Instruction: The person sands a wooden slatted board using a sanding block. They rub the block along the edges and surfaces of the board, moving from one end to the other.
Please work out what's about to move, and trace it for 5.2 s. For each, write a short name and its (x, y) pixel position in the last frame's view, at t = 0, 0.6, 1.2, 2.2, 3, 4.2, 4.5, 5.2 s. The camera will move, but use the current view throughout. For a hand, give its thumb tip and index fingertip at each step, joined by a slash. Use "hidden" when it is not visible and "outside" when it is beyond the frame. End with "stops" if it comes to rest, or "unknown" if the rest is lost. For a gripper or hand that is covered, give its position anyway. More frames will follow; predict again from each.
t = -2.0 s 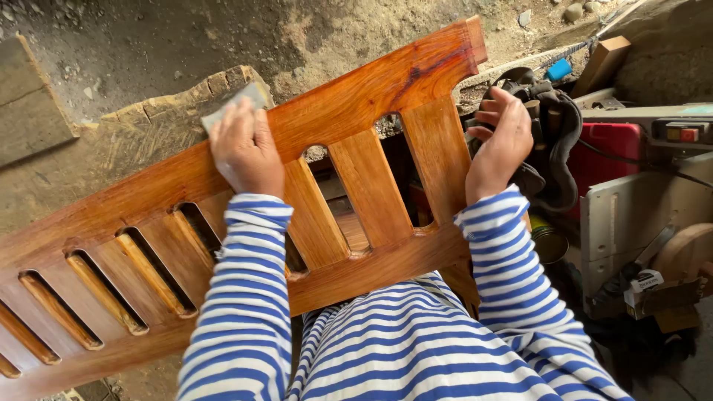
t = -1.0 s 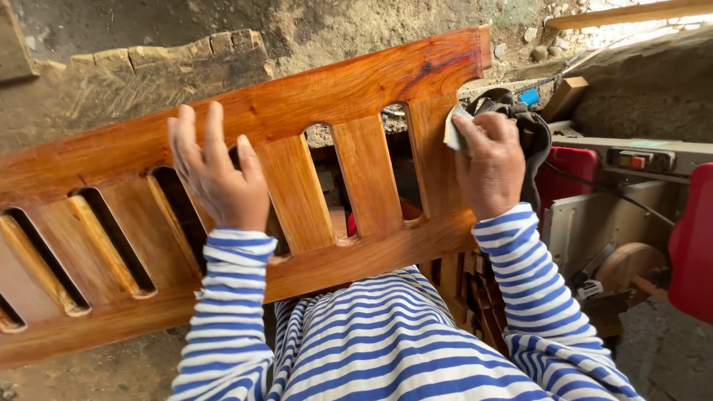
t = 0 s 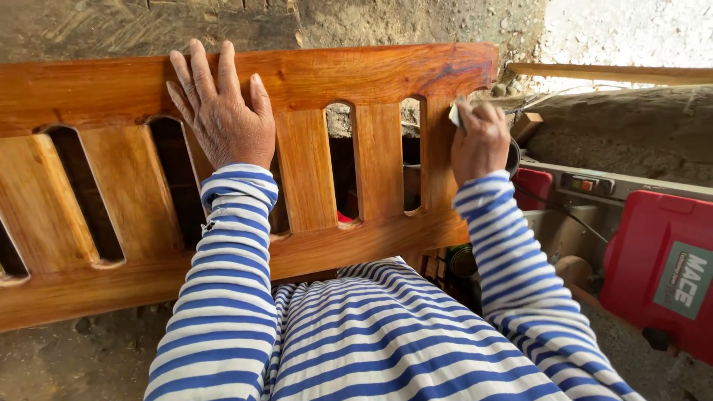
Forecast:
grey sanding block: (459, 116) (454, 150) (445, 177) (452, 196) (458, 158) (460, 133) (457, 153) (452, 142)
right hand: (471, 123)/(458, 102) (462, 150)/(454, 137) (452, 185)/(443, 166) (439, 184)/(469, 175) (460, 131)/(472, 150) (462, 103)/(473, 113) (457, 129)/(468, 136) (448, 115)/(459, 131)

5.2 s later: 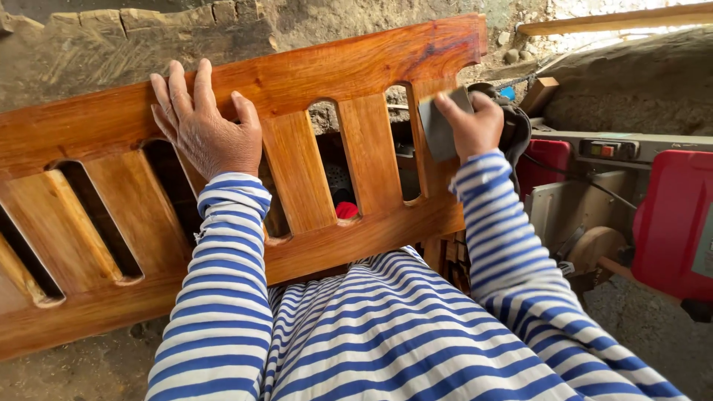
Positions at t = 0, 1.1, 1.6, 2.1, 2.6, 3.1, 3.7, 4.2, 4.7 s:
grey sanding block: (446, 124) (446, 127) (500, 142) (385, 170) (365, 162) (359, 168) (361, 165) (249, 116) (254, 139)
left hand: (233, 98)/(206, 64) (238, 103)/(212, 64) (245, 89)/(216, 56) (368, 159)/(368, 168) (349, 148)/(351, 157) (340, 157)/(342, 164) (345, 151)/(327, 175) (227, 101)/(229, 92) (238, 112)/(244, 104)
right hand: (438, 97)/(451, 112) (439, 99)/(452, 119) (524, 132)/(519, 138) (411, 147)/(407, 157) (443, 71)/(448, 84) (414, 184)/(427, 142) (412, 122)/(442, 79) (421, 178)/(445, 140) (426, 190)/(449, 145)

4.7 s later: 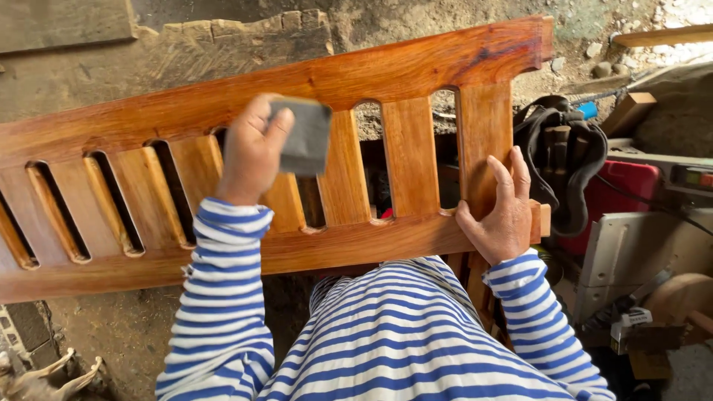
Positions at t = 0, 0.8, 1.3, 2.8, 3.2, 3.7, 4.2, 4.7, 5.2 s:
grey sanding block: (299, 137) (410, 227) (474, 213) (473, 188) (469, 210) (475, 159) (471, 145) (477, 194) (579, 114)
left hand: (287, 112)/(294, 105) (397, 214)/(400, 203) (359, 213)/(359, 206) (259, 204)/(256, 188) (285, 191)/(251, 172) (301, 193)/(260, 168) stops
right hand: (464, 202)/(491, 158) (484, 205)/(488, 186) (471, 224)/(478, 214) (463, 180)/(476, 185) (464, 200)/(478, 214) (465, 148)/(479, 157) (458, 133)/(463, 130) (469, 182)/(480, 196) (576, 82)/(590, 82)

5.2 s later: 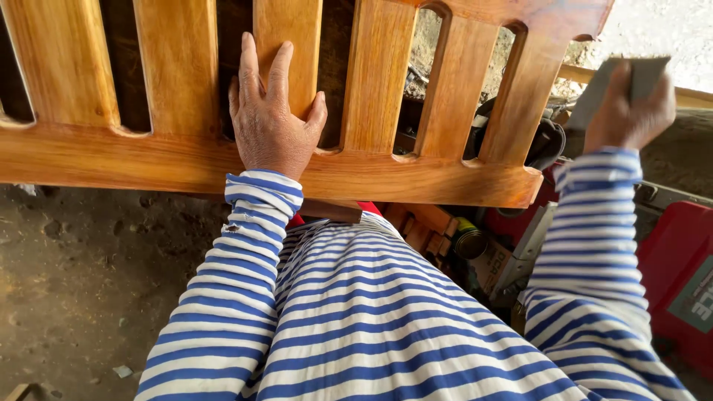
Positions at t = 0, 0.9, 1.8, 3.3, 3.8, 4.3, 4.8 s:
grey sanding block: (616, 94) (320, 254) (355, 208) (505, 75) (506, 105) (504, 97) (507, 78)
left hand: (317, 97)/(288, 46) (319, 258)/(327, 237) (366, 208)/(365, 191) (526, 72)/(508, 86) (521, 107)/(504, 99) (516, 104)/(501, 123) (520, 85)/(495, 112)
right hand: (629, 61)/(638, 65) (334, 257)/(336, 242) (490, 145)/(561, 103) (536, 144)/(529, 151) (541, 143)/(533, 160) stops

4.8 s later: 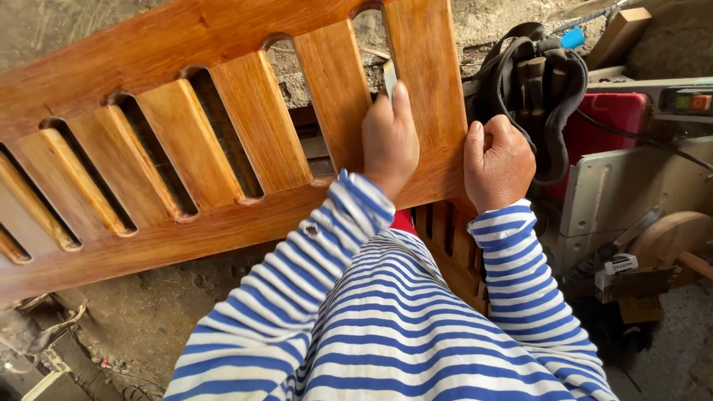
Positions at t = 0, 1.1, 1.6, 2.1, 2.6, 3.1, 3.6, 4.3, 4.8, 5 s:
grey sanding block: (390, 81) (413, 121) (474, 126) (480, 130) (462, 85) (439, 28) (337, 164) (344, 148) (348, 174) (336, 117)
left hand: (397, 85)/(405, 114) (406, 122)/(411, 158) (466, 146)/(469, 145) (472, 137)/(461, 142) (463, 95)/(459, 108) (434, 39)/(451, 23) (352, 182)/(363, 156) (364, 165)/(370, 142) (369, 196)/(370, 170) (345, 136)/(353, 109)
right hand: (473, 124)/(484, 142) (503, 130)/(507, 115) (527, 136)/(525, 119) (527, 135)/(527, 121) (522, 138)/(526, 120) (517, 143)/(522, 124) (516, 136)/(509, 125) (516, 140)/(503, 129) stops

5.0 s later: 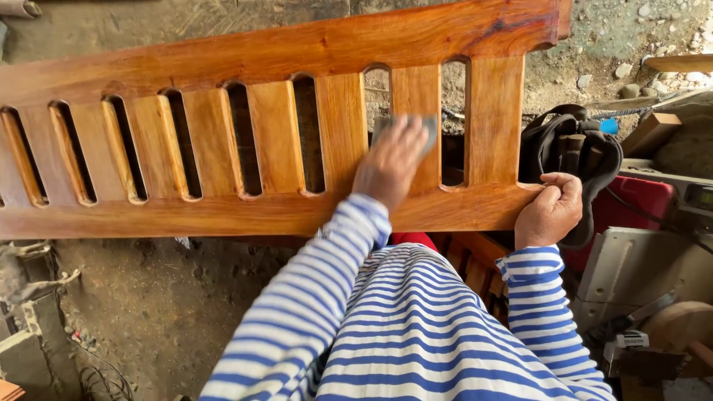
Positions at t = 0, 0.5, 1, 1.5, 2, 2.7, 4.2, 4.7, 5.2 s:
grey sanding block: (405, 135) (402, 191) (355, 167) (354, 98) (353, 96) (373, 182) hidden (410, 125) (387, 167)
left hand: (408, 153)/(424, 131) (407, 210)/(416, 191) (368, 185)/(373, 179) (367, 120)/(371, 119) (362, 115)/(368, 117) (363, 187)/(368, 175) (246, 145)/(218, 127) (239, 148)/(217, 129) (239, 155)/(225, 134)
right hand: (557, 193)/(545, 182) (556, 195)/(544, 184) (555, 194)/(546, 183) (558, 196)/(548, 186) (558, 194)/(547, 184) (562, 195)/(575, 177) (396, 111)/(403, 83) (424, 83)/(431, 92) (397, 141)/(405, 148)

